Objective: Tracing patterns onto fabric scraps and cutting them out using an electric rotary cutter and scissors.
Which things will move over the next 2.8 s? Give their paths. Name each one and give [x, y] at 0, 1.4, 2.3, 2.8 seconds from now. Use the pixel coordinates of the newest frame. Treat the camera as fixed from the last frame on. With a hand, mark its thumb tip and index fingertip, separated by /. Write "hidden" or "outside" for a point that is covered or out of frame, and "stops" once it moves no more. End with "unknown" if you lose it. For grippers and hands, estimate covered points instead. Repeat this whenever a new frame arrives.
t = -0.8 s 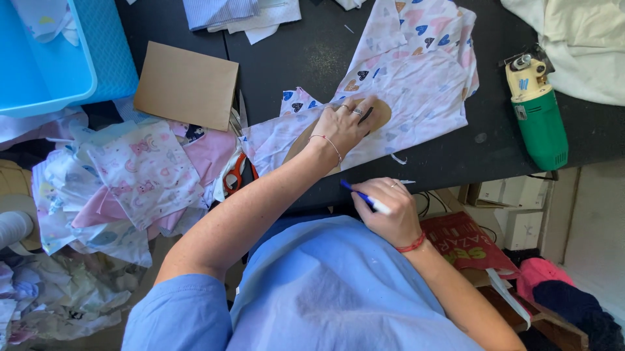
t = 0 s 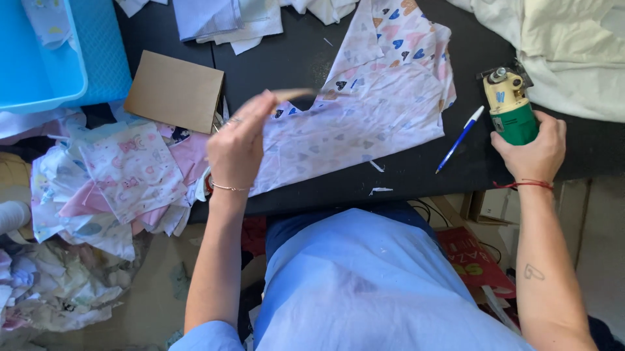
curved brown cardboard template: [296, 94] [246, 53] stops
green electric rotary cutter: [512, 112] [282, 195] [260, 133] [299, 135]
left hand: [264, 116]/[277, 100] [286, 184]/[297, 176] [285, 177]/[288, 173] [286, 177]/[288, 172]
right hand: [499, 136]/[535, 119] [293, 207]/[326, 207] [294, 139]/[311, 166] [327, 135]/[336, 160]

